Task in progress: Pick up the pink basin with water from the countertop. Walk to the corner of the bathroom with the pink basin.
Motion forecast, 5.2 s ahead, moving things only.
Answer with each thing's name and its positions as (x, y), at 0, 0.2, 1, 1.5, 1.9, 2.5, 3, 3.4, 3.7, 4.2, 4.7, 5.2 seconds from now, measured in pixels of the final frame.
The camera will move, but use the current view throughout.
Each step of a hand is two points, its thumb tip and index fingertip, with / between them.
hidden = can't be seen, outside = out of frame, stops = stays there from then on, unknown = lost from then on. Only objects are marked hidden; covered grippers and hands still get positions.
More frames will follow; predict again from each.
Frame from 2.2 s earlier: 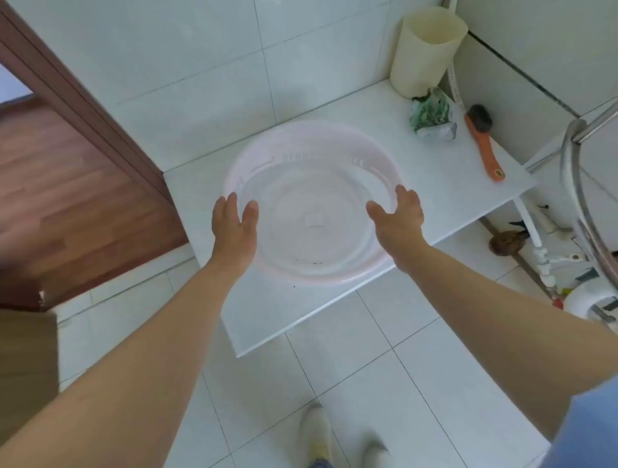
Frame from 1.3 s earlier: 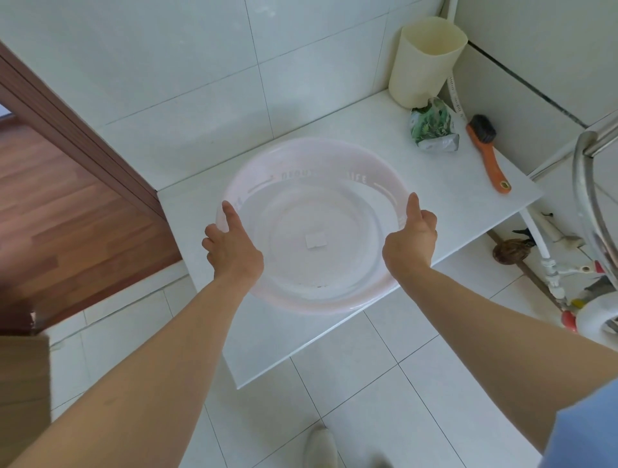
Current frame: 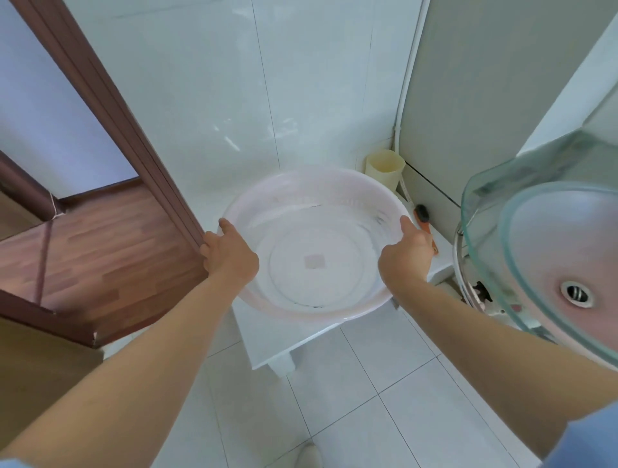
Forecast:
pink plastic basin: (317, 245) (324, 249) (403, 403) outside hidden hidden hidden hidden hidden outside outside outside
left hand: (239, 255)/(219, 218) (238, 259)/(212, 219) (257, 381)/(221, 303) outside/(352, 453) outside unknown
right hand: (400, 252)/(405, 215) (422, 253)/(426, 210) outside outside unknown

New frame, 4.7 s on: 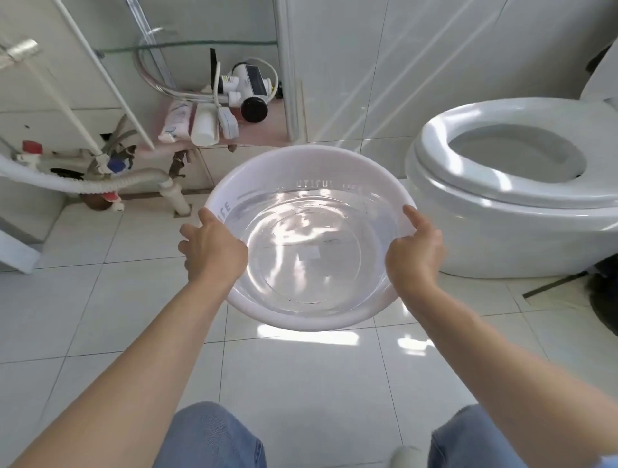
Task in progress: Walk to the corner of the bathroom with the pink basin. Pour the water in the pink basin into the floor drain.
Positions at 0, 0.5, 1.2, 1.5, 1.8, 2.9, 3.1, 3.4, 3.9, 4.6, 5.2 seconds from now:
pink plastic basin: (311, 238) (308, 254) (317, 244) (310, 244) (298, 243) (287, 243) (286, 246) (287, 248) (292, 246) (287, 241) (287, 240)
left hand: (225, 247)/(208, 218) (244, 261)/(222, 234) (260, 258)/(236, 239) (257, 251)/(235, 229) (251, 246)/(232, 227) (247, 236)/(235, 225) (249, 240)/(236, 230) (249, 242)/(239, 235) (252, 237)/(244, 231) (254, 221)/(256, 217) (247, 224)/(255, 223)
right hand: (411, 248)/(407, 206) (384, 263)/(383, 228) (384, 241)/(384, 215) (374, 247)/(376, 222) (356, 248)/(361, 227) (335, 248)/(344, 235) (334, 247)/(342, 236) (335, 248)/(336, 241) (335, 244)/(335, 241) (329, 235)/(328, 233) (319, 229)/(321, 237)

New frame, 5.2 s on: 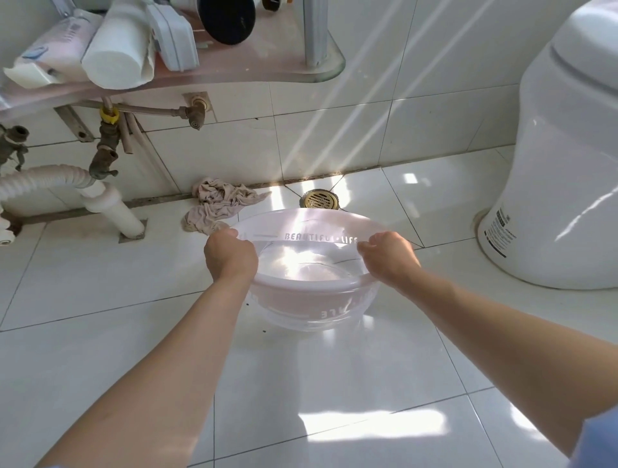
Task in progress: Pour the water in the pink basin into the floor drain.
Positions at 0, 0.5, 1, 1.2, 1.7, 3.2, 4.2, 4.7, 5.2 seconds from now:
pink plastic basin: (309, 267) (311, 266) (309, 266) (311, 266) (310, 265) (305, 245) (306, 237) (307, 231) (308, 228)
left hand: (235, 247)/(249, 242) (230, 245)/(227, 231) (268, 222)/(270, 230) (288, 263)/(285, 244) (292, 267)/(280, 263) (270, 226)/(262, 221) (267, 205)/(259, 198) (269, 201)/(262, 189) (267, 196)/(263, 184)
right hand: (363, 242)/(368, 256) (327, 277)/(327, 240) (330, 278)/(328, 236) (330, 277)/(329, 233) (329, 273)/(329, 232) (345, 225)/(342, 219) (350, 210)/(344, 208) (355, 203)/(344, 195) (356, 208)/(345, 186)

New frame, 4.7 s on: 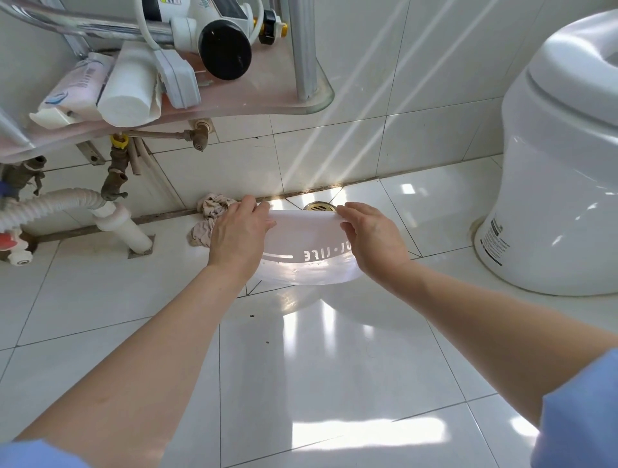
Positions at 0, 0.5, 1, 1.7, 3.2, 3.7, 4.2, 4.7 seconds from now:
pink plastic basin: (305, 247) (305, 244) (307, 240) (311, 235) (314, 226) (316, 225) stops
left hand: (269, 220)/(262, 209) (266, 216)/(263, 203) (263, 211)/(265, 195) (272, 209)/(270, 182) (270, 202)/(273, 169) (271, 201)/(275, 166) stops
right hand: (349, 220)/(339, 213) (350, 225)/(340, 204) (351, 224)/(344, 198) (353, 221)/(348, 193) (355, 216)/(351, 184) (357, 214)/(355, 182) (356, 213)/(354, 181) (357, 207)/(353, 179)

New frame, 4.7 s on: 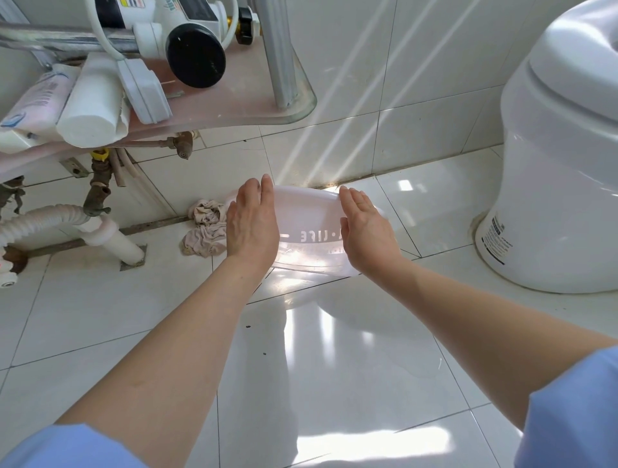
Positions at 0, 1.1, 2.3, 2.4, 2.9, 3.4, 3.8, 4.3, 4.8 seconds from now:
left hand: (262, 211)/(261, 174) (304, 198)/(277, 164) (290, 196)/(274, 164) (289, 196)/(273, 165) (282, 199)/(272, 167) (288, 196)/(277, 162) (292, 193)/(282, 160) (294, 185)/(284, 159) (298, 180)/(288, 165)
right hand: (349, 216)/(344, 186) (326, 197)/(341, 172) (340, 192)/(339, 181) (339, 192)/(339, 181) (343, 194)/(339, 183) (348, 189)/(344, 187) (364, 207)/(345, 196) (368, 217)/(348, 196) (365, 214)/(346, 196)

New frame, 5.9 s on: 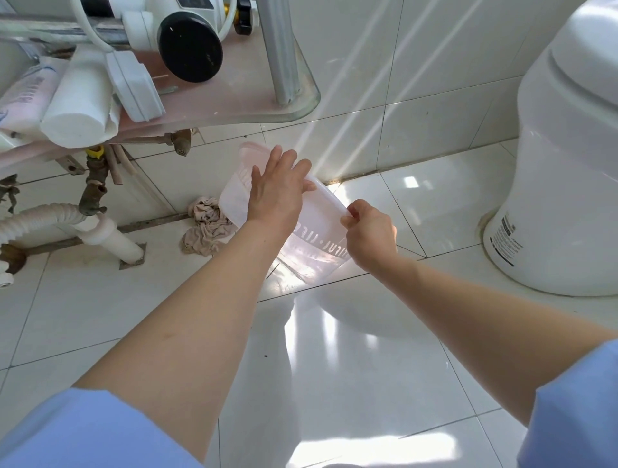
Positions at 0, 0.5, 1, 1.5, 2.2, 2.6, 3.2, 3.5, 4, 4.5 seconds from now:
pink plastic basin: (295, 218) (294, 218) (298, 209) (294, 204) (292, 207) (296, 202) (296, 199) (295, 200) (298, 199) (301, 199)
left hand: (299, 178)/(303, 175) (304, 184)/(301, 171) (316, 180)/(318, 166) (315, 184)/(319, 166) (314, 187)/(315, 172) (322, 186)/(325, 171) (322, 191)/(328, 175) (322, 192)/(328, 175) (326, 193)/(334, 174) (326, 195)/(339, 176)
right hand: (359, 223)/(346, 218) (359, 233)/(344, 223) (363, 237)/(348, 229) (355, 238)/(343, 232) (350, 236)/(343, 234) (350, 234)/(346, 237) (343, 237)/(342, 242) (343, 237)/(343, 243) (344, 238)/(347, 247) (343, 242)/(345, 249)

